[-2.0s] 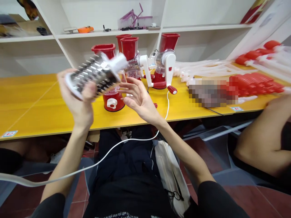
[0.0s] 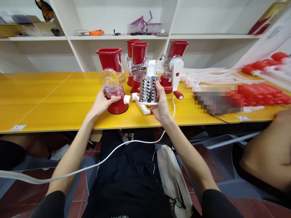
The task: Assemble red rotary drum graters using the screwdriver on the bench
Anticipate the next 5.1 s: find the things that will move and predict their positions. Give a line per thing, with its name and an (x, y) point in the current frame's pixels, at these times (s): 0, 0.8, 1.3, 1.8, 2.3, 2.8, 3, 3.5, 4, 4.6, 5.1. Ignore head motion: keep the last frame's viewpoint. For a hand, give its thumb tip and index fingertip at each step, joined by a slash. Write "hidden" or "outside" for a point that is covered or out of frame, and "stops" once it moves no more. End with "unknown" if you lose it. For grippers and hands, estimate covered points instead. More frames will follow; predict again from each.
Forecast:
perforated steel grating drum: (150, 88) (145, 91) (145, 92) (141, 103) (133, 117) (133, 116) (133, 114) (132, 108) (124, 92) (88, 80) (87, 83)
left hand: (122, 98)/(114, 87) (127, 99)/(116, 93) (123, 97)/(119, 93) (121, 100)/(120, 91) (124, 101)/(119, 91) (124, 103)/(118, 92) (124, 104)/(118, 92) (122, 104)/(116, 99) (124, 103)/(116, 85) (77, 75)/(85, 80) (78, 76)/(83, 82)
right hand: (156, 80)/(144, 83) (149, 84)/(143, 85) (149, 83)/(142, 85) (136, 106)/(136, 93) (133, 126)/(125, 111) (133, 126)/(125, 112) (132, 125)/(126, 109) (130, 103)/(130, 96) (146, 87)/(142, 81) (118, 73)/(121, 67) (118, 75)/(120, 66)

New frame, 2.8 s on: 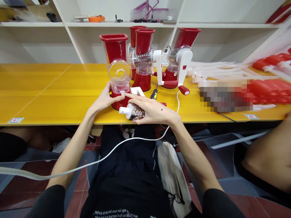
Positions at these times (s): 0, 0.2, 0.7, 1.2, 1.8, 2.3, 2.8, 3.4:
red grater body with clear housing: (119, 72) (119, 72) (117, 69) (117, 69) (116, 75) (116, 74) (117, 74) (115, 77)
perforated steel grating drum: (135, 111) (135, 109) (134, 103) (127, 85) (87, 71) (85, 74) (103, 77) (107, 78)
left hand: (126, 98)/(119, 85) (125, 99)/(119, 85) (124, 98)/(117, 92) (126, 96)/(117, 76) (74, 65)/(83, 71) (75, 66)/(81, 73) (83, 62)/(103, 70) (87, 63)/(105, 69)
right hand: (134, 122)/(126, 107) (133, 121)/(127, 103) (132, 97)/(133, 89) (152, 79)/(146, 72) (119, 62)/(122, 57) (119, 64)/(122, 56) (125, 66)/(123, 55) (119, 72)/(122, 57)

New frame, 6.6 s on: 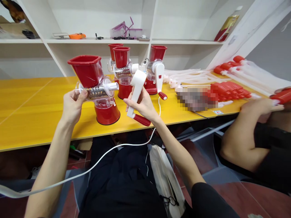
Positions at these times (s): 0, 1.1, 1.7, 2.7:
white crank handle with red grip: (135, 94) (126, 100) (124, 99) (130, 94)
right hand: (123, 99)/(128, 89) (125, 91)/(121, 97) (127, 92)/(118, 106) (128, 86)/(123, 99)

